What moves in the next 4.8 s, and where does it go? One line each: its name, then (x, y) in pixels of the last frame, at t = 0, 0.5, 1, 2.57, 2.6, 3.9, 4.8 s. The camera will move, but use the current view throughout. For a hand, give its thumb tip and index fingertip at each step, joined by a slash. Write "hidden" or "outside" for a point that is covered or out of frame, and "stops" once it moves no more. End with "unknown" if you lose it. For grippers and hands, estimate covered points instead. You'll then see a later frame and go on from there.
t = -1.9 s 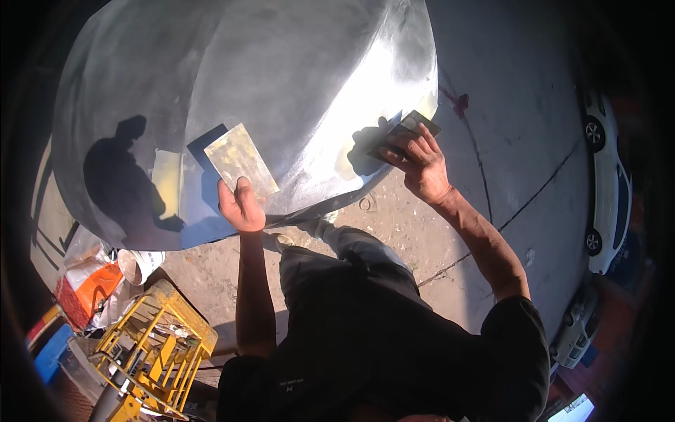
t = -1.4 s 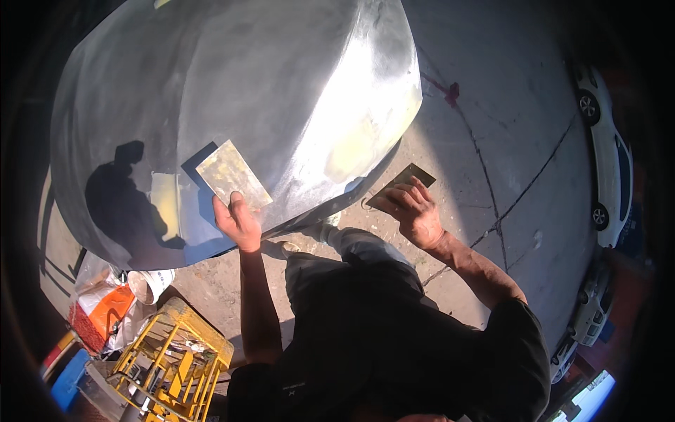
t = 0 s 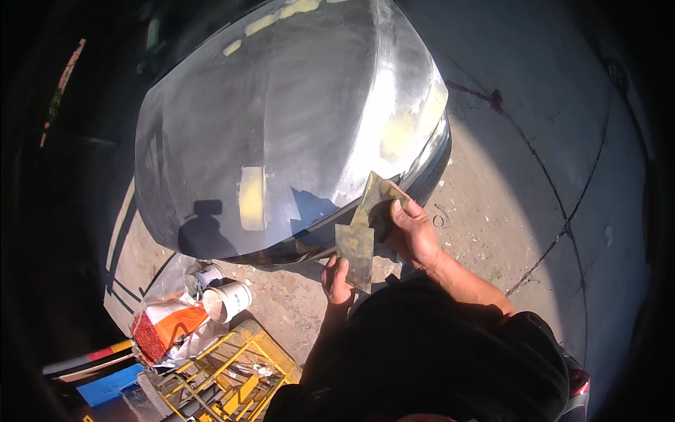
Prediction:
smaller rectangular metal putty scraper: (354, 255) (271, 360) (266, 378) (174, 324) (172, 322) (129, 247) (111, 211)
larger dark putty-stained scraper: (378, 206) (266, 351) (236, 352) (194, 307) (192, 304) (134, 232) (112, 199)
left hand: (344, 264)/(343, 253) (264, 364)/(272, 355) (257, 380)/(266, 377) (176, 329)/(176, 325) (174, 326)/(173, 322) (128, 247)/(130, 246) (111, 211)/(113, 210)
right hand: (393, 205)/(380, 187) (269, 360)/(263, 354) (218, 347)/(226, 353) (185, 297)/(190, 298) (184, 294)/(188, 295) (132, 228)/(134, 231) (110, 198)/(113, 196)

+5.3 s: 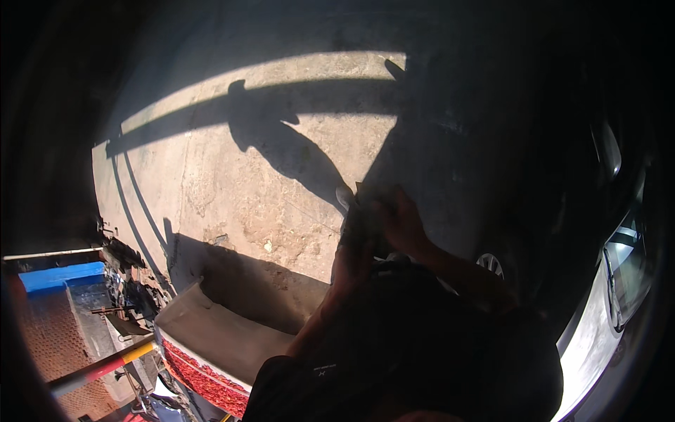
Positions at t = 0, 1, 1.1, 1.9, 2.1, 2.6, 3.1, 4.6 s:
smaller rectangular metal putty scraper: (356, 230) (300, 21) (300, 6) outside outside outside outside outside
larger dark putty-stained scraper: (373, 211) (327, 4) outside outside outside outside outside outside
left hand: (371, 241)/(362, 222) (293, 19)/(297, 21) (296, 3)/(300, 8) outside outside outside outside outside
right hand: (373, 204)/(378, 194) outside/(325, 1) outside outside outside outside outside outside

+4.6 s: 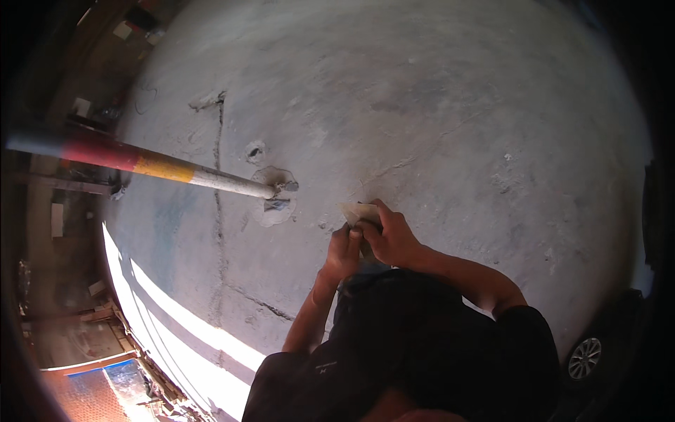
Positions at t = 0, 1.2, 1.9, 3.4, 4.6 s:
smaller rectangular metal putty scraper: (362, 238) (288, 33) outside outside outside
larger dark putty-stained scraper: (362, 216) (297, 31) outside outside outside
left hand: (359, 230)/(365, 222) (293, 35)/(287, 29) outside outside outside
right hand: (366, 211)/(371, 199) (294, 20)/(295, 26) outside outside outside

